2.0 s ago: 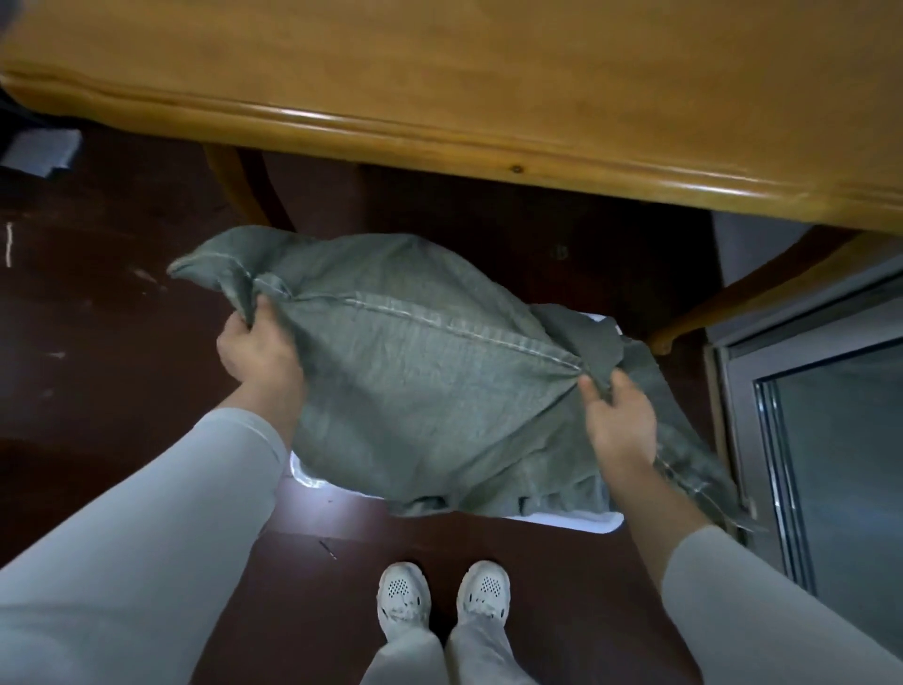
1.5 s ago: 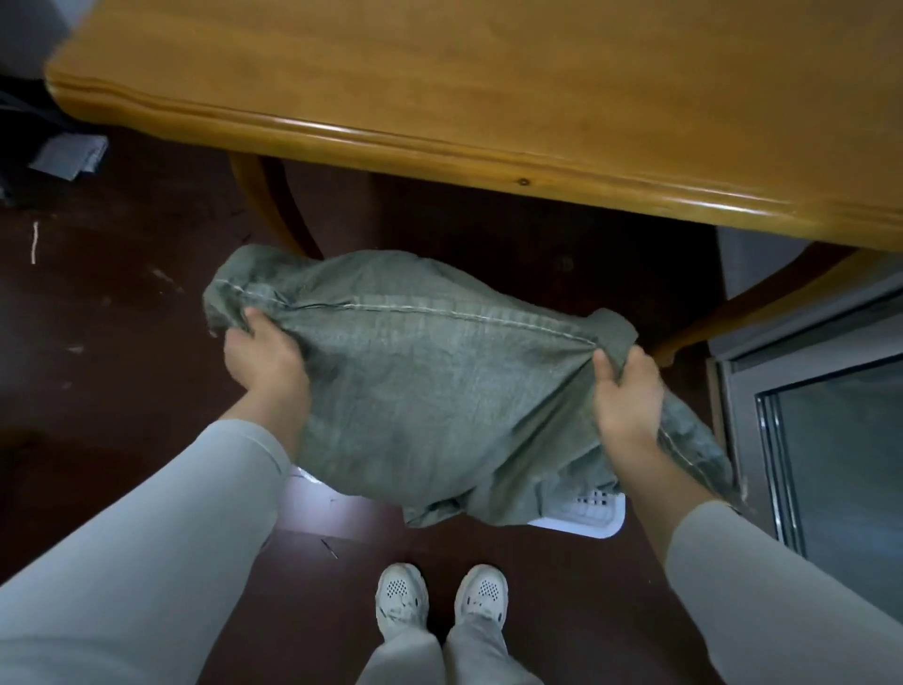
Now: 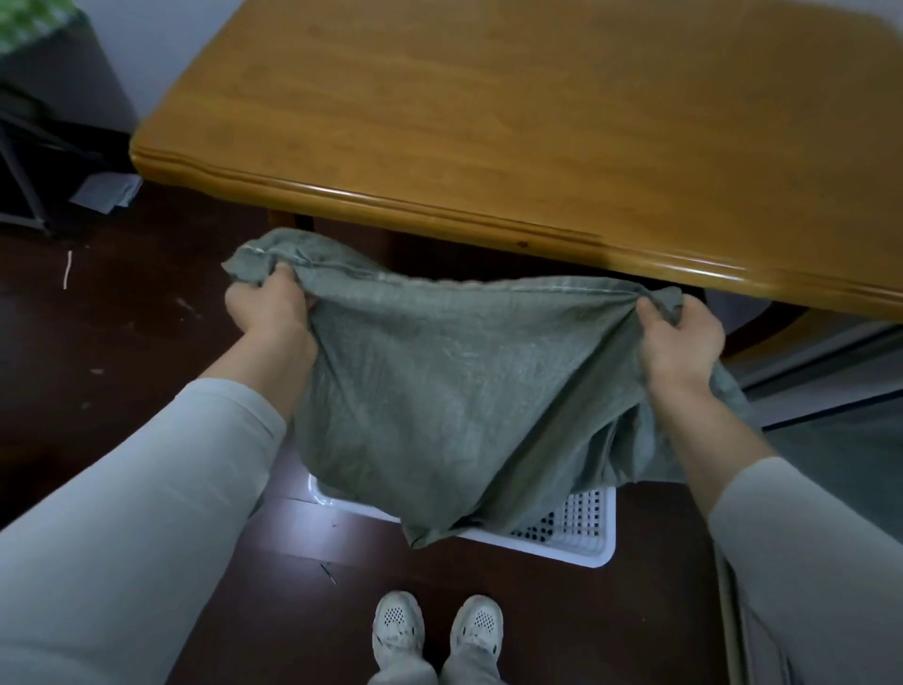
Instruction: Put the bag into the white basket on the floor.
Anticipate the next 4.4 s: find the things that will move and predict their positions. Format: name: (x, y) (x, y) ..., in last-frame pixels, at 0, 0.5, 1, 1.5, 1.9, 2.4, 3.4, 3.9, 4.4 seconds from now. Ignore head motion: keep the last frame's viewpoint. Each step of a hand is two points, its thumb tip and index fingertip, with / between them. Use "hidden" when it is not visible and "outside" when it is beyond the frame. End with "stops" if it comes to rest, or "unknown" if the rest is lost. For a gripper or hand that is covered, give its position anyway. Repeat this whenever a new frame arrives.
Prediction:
green woven sack: (473, 395) (475, 388) (476, 378) (473, 401) (463, 416) (461, 427) (467, 433) (463, 418) (457, 410)
left hand: (291, 271)/(279, 261) (291, 251)/(288, 240) (284, 209)/(286, 206) (369, 250)/(369, 260) (454, 347)/(459, 365) (422, 404)/(435, 454) (464, 483)/(473, 457) (488, 454)/(455, 382) (475, 424)/(448, 344)
right hand: (647, 295)/(647, 319) (660, 286)/(656, 297) (673, 253)/(674, 281) (566, 306)/(589, 288) (417, 422)/(472, 356) (485, 397)/(510, 355) (420, 421)/(486, 410) (497, 387)/(497, 377) (504, 374)/(508, 371)

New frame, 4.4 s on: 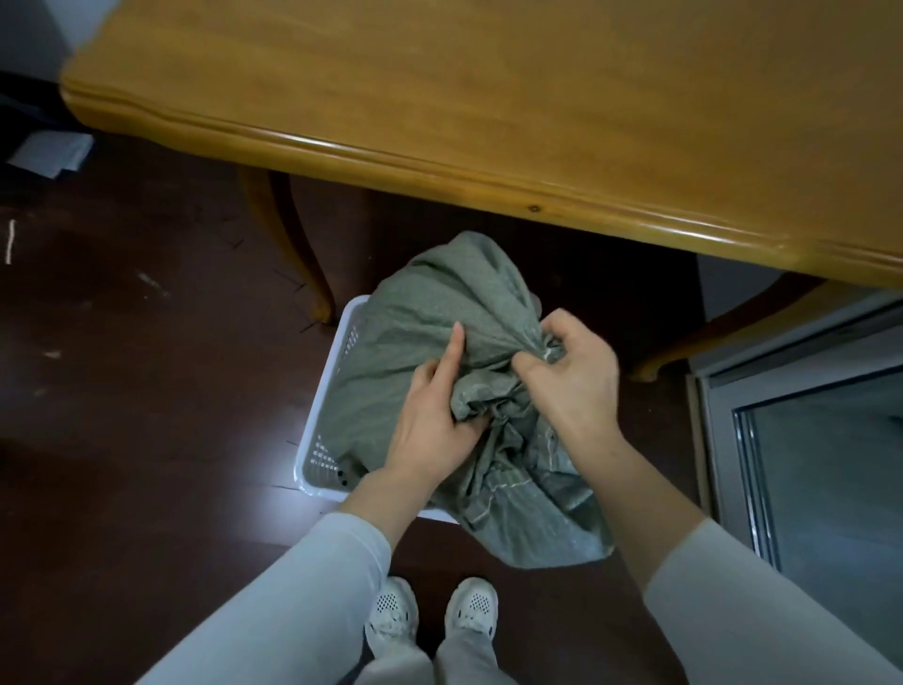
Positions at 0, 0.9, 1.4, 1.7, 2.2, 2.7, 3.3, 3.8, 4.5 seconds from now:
green woven sack: (466, 395) (499, 407) (481, 422) (475, 425) (477, 425) (475, 419) (496, 381) (511, 371) (533, 370)
left hand: (485, 411)/(454, 320) (528, 398)/(520, 332) (451, 408)/(437, 414) (463, 355)/(462, 375) (470, 420)/(462, 381) (473, 427)/(454, 354) (472, 358)/(446, 308) (483, 341)/(458, 293) (498, 346)/(420, 241)
right hand: (521, 354)/(526, 351) (527, 387)/(535, 370) (471, 463)/(458, 351) (451, 432)/(451, 394) (489, 400)/(497, 386) (477, 423)/(475, 380) (513, 331)/(518, 320) (532, 316)/(536, 304) (556, 328)/(572, 247)

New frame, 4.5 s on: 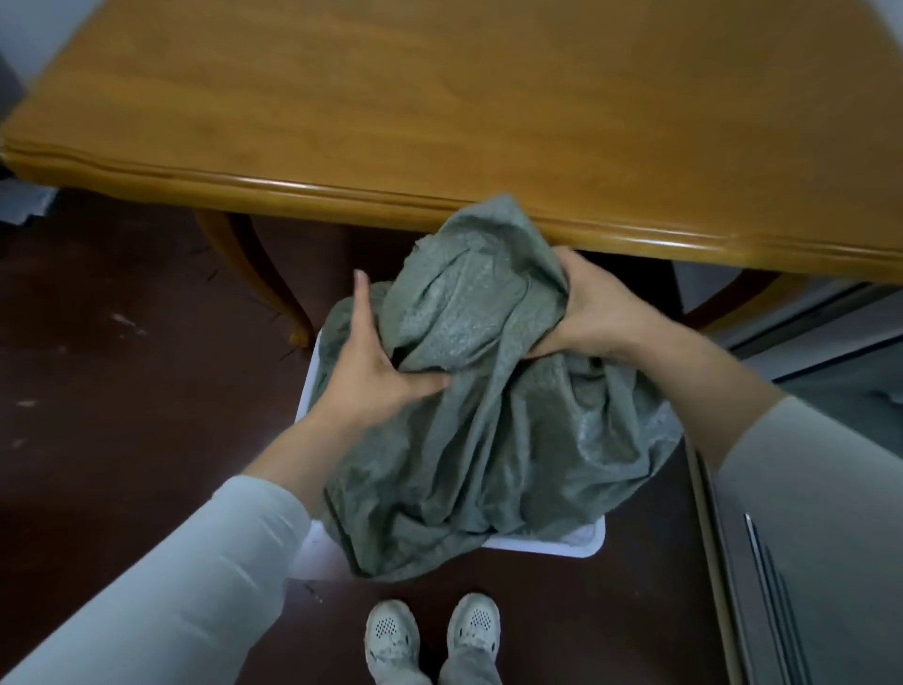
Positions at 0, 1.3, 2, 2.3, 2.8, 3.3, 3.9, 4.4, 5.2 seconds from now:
green woven sack: (487, 395) (508, 416) (463, 445) (452, 435) (448, 429) (443, 444) (461, 376) (490, 338) (473, 430)
left hand: (449, 375)/(364, 275) (458, 320)/(385, 252) (412, 411)/(391, 410) (397, 423)/(379, 420) (459, 479)/(434, 362) (456, 476)/(446, 452) (403, 362)/(403, 397) (426, 319)/(507, 338) (488, 343)/(426, 375)
right hand: (504, 353)/(516, 269) (560, 338)/(537, 324) (525, 405)/(541, 395) (362, 527)/(411, 395) (473, 413)/(464, 419) (446, 515)/(433, 401) (500, 350)/(499, 278) (530, 315)/(531, 210) (456, 421)/(489, 363)

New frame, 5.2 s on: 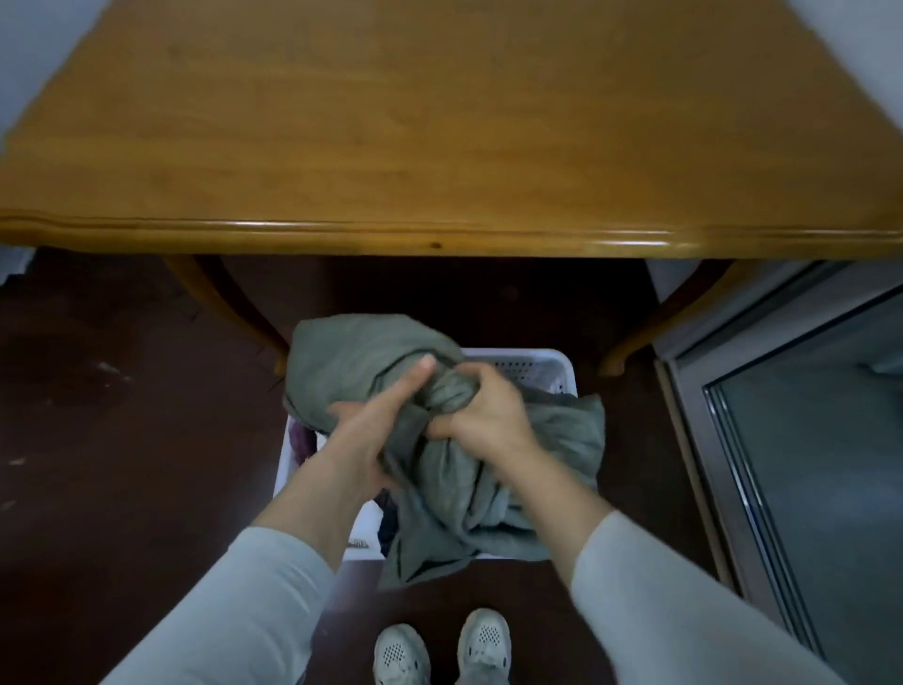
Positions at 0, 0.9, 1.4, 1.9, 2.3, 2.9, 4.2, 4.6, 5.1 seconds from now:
green woven sack: (437, 438) (419, 449) (438, 440) (442, 443) (427, 460) (420, 483) (455, 515) (418, 474) (435, 465)
left hand: (436, 353)/(393, 390) (395, 465)/(348, 460) (414, 443)/(366, 424) (429, 448)/(378, 430) (434, 483)/(374, 473) (426, 549)/(403, 486) (444, 524)/(427, 470) (384, 476)/(357, 450) (411, 465)/(378, 438)
right hand: (419, 432)/(451, 372) (529, 430)/(517, 412) (520, 426)/(501, 405) (489, 445)/(478, 436) (427, 554)/(402, 554) (391, 421)/(447, 364) (546, 405)/(531, 401) (499, 433)/(506, 446) (531, 409)/(531, 392)

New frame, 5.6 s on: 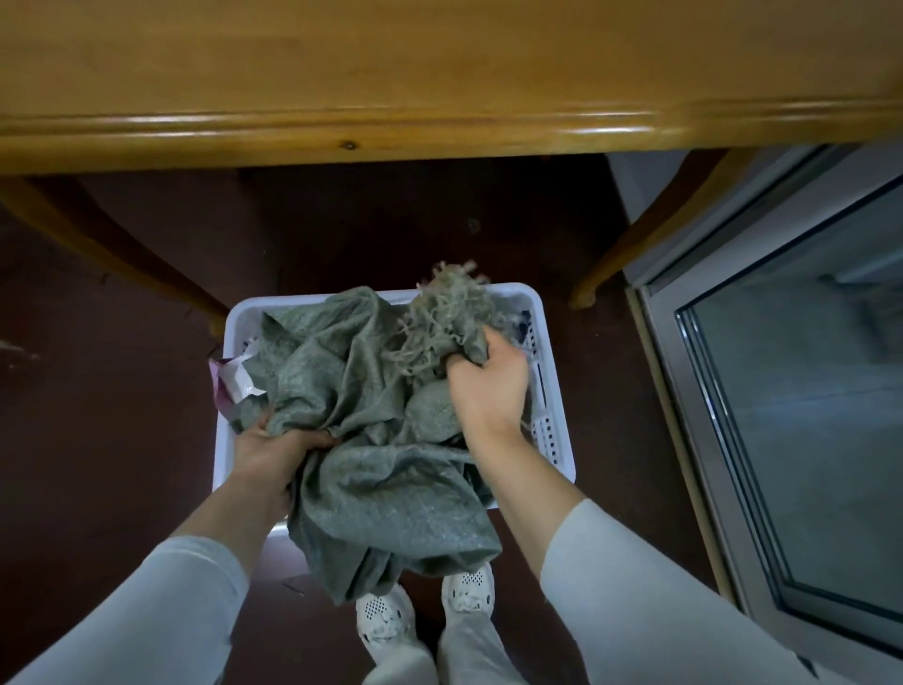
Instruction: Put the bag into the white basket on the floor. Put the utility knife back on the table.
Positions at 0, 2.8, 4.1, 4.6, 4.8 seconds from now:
green woven sack: (388, 431) (738, 475) outside outside outside
left hand: (341, 437)/(312, 407) (681, 423)/(672, 419) outside outside outside
right hand: (455, 357)/(445, 340) (799, 479)/(777, 471) outside outside outside

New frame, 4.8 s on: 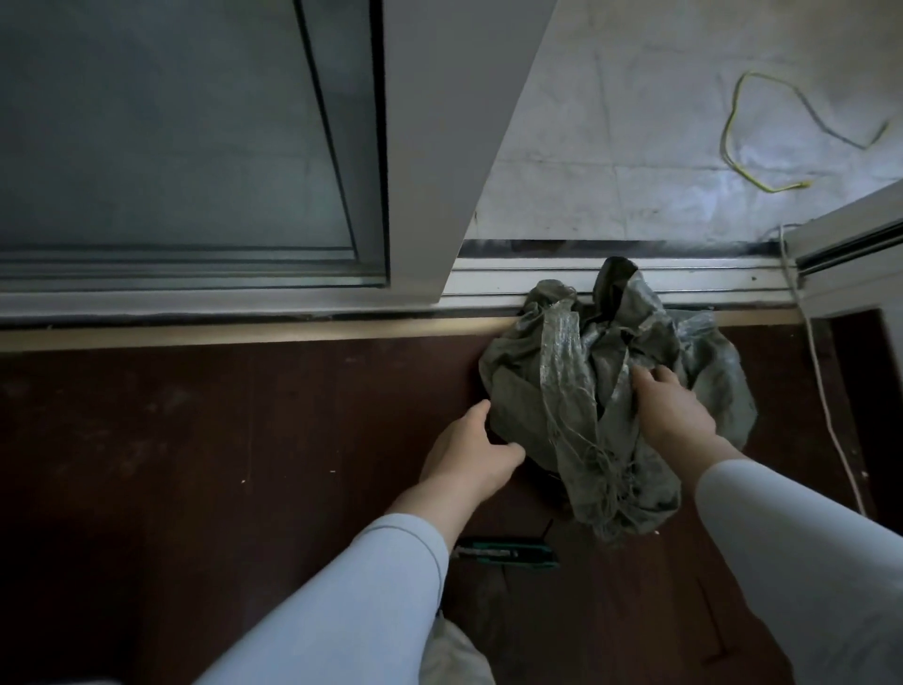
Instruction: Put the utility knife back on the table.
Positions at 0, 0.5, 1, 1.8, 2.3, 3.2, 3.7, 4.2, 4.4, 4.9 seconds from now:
green woven sack: (614, 398) (624, 410) (607, 292) (607, 292) (607, 292) (607, 292) (607, 292) (607, 292) hidden hidden
green utility knife: (506, 552) (506, 552) (506, 552) (506, 552) (506, 552) (491, 547) (445, 639) hidden hidden hidden
left hand: (520, 441)/(485, 389) (344, 522)/(308, 443) unknown
right hand: (640, 406)/(633, 366) (483, 428)/(462, 376) outside outside outside (515, 576)/(511, 538) outside/(441, 631) unknown

